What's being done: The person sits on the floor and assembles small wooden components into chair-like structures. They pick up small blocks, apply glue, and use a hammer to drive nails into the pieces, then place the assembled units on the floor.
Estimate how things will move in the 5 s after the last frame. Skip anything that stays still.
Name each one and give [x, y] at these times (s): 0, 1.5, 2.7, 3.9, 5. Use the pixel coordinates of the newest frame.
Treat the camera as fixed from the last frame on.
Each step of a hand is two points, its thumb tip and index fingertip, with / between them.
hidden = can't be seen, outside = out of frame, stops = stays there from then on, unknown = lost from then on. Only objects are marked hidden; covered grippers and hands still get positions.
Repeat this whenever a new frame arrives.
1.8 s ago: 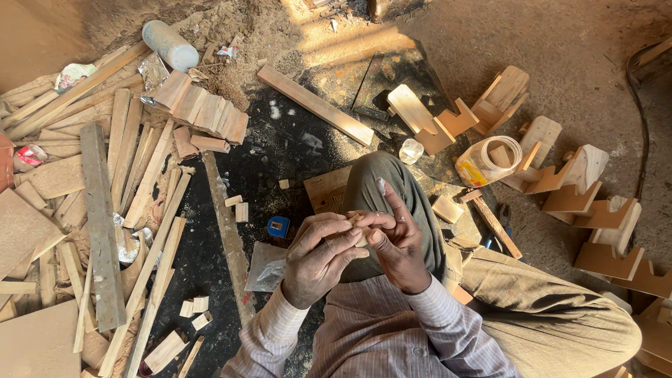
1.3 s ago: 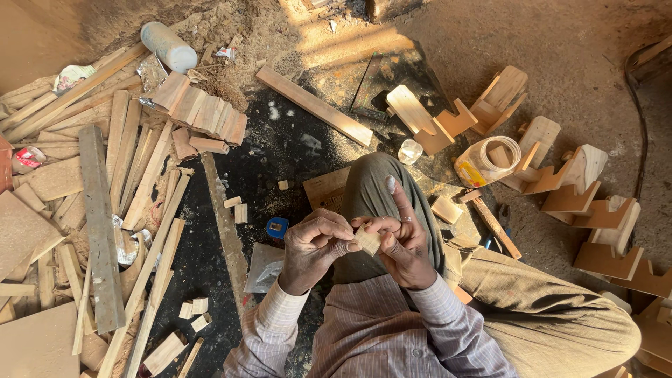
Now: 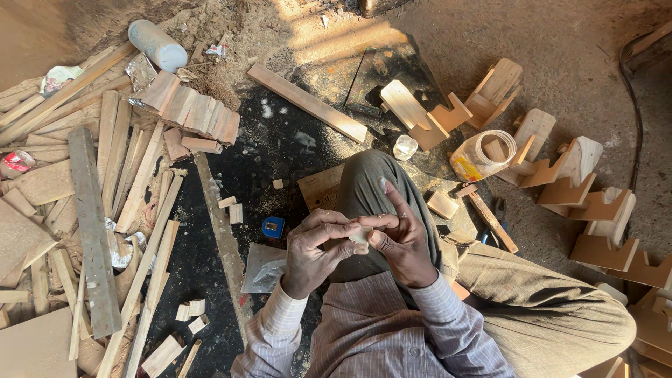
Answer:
small wooden cube: [359, 237] [375, 226] [367, 200] [339, 185] [329, 184]
left hand: [364, 249]/[357, 227] [363, 232]/[368, 218] [360, 207]/[368, 186] [327, 188]/[337, 173] [318, 185]/[326, 173]
right hand: [373, 234]/[387, 184] [385, 230]/[411, 177] [406, 205]/[416, 175] [392, 159]/[401, 140] [389, 148]/[407, 140]

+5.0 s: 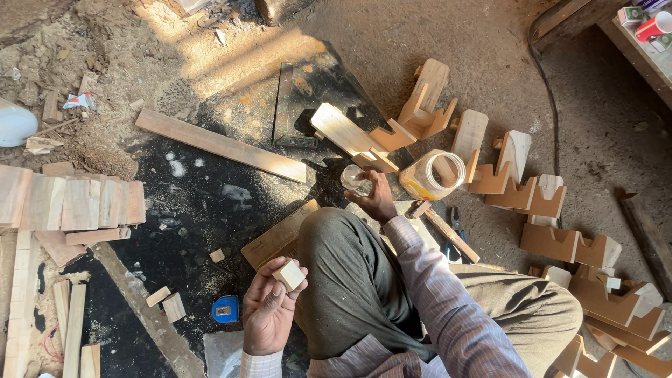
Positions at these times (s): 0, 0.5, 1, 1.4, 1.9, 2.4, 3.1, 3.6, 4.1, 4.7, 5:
small wooden cube: [290, 276] [306, 277] [367, 289] [378, 302] [380, 308] [384, 313] [384, 308] [390, 307] [401, 303] [423, 244] [408, 237]
left hand: [277, 286]/[282, 261] [291, 287]/[297, 257] [353, 299]/[359, 267] [363, 310]/[372, 281] [363, 315]/[374, 285] [368, 317]/[380, 291] [368, 314]/[380, 287] [374, 311]/[385, 285] [388, 308]/[397, 283] [417, 252]/[425, 234] [400, 232]/[408, 227]
right hand: [341, 192]/[357, 175] [381, 210]/[382, 194] [388, 315]/[386, 291] [399, 329]/[395, 314] [405, 343]/[403, 343] [402, 333]/[404, 325] [408, 333]/[413, 322] [405, 343]/[413, 322] [426, 302]/[452, 266] [471, 271]/[504, 246] [474, 268]/[504, 247]

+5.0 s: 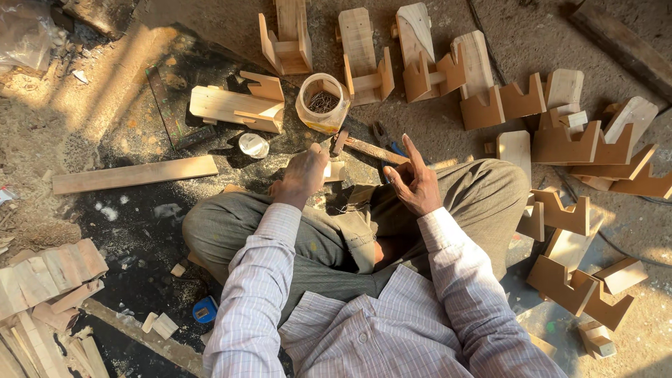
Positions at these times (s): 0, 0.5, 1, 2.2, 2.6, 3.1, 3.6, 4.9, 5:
left hand: [316, 168]/[321, 160] [323, 175]/[326, 165] [325, 176]/[327, 167] [327, 171]/[327, 172] [327, 172]/[326, 173] [322, 181]/[322, 158] [312, 180]/[306, 165] [327, 180]/[317, 163] [327, 179]/[317, 164]

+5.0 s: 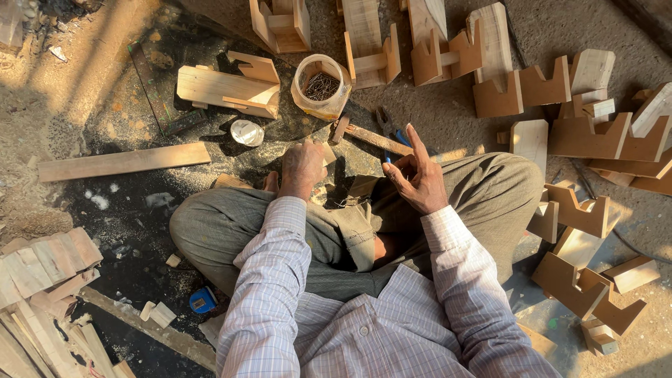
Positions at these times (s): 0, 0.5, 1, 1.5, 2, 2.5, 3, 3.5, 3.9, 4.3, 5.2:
small wooden cube: hidden hidden hidden hidden [362, 155] [427, 137] [471, 55] [526, 11] [514, 3] [493, 41] [498, 62]
rectangular wooden block: [328, 153] [328, 154] [325, 155] [325, 156] [376, 155] [440, 138] [485, 62] [536, 22] [522, 14] [498, 50] [502, 73]
left hand: [327, 168]/[316, 152] [324, 165]/[318, 154] [320, 177]/[307, 144] [317, 176]/[308, 155] [352, 174]/[356, 138] [408, 153]/[421, 124] [446, 67]/[460, 46] [495, 28]/[516, 3] [485, 16]/outside [478, 32]/[488, 30] [487, 36]/[511, 31]
right hand: [385, 168]/[412, 124] [384, 168]/[412, 125] [384, 169]/[413, 125] [387, 166]/[416, 125] [410, 154]/[430, 124] [459, 144]/[485, 116] [490, 154]/[523, 135] [492, 147]/[515, 129] [494, 146]/[514, 128] stops

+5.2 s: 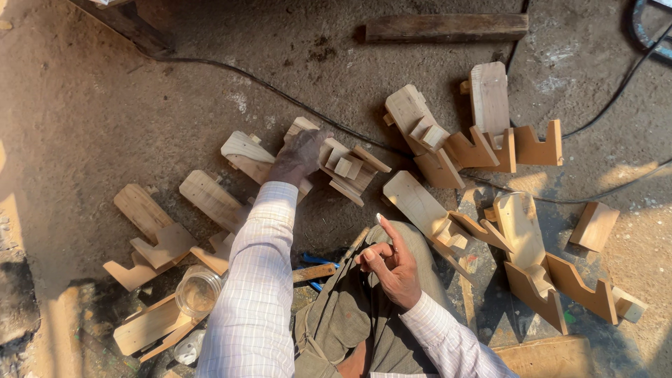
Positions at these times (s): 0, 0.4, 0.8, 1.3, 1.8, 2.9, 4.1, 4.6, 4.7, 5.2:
small wooden chair assembly: [260, 165] [260, 165] [267, 171] [266, 175] [251, 182] [247, 184] [264, 183] stops
rectangular wooden block: hidden hidden hidden hidden hidden hidden [255, 338] [267, 334] [268, 333] [265, 342]
left hand: [315, 151]/[330, 130] [276, 195]/[258, 184] [291, 201]/[277, 186] [291, 211]/[271, 187] [290, 205]/[282, 202] [286, 203]/[264, 181] [256, 316]/[249, 337] [248, 319]/[248, 334] [254, 324]/[254, 333] [250, 338]/[240, 341]
right hand: [372, 254]/[381, 218] [373, 253]/[381, 218] [371, 255]/[380, 220] [353, 254]/[367, 215] [282, 198]/[295, 160] [272, 194]/[295, 156] [308, 278]/[319, 239] [303, 293]/[314, 248] [302, 294]/[313, 250] [305, 289]/[311, 249]

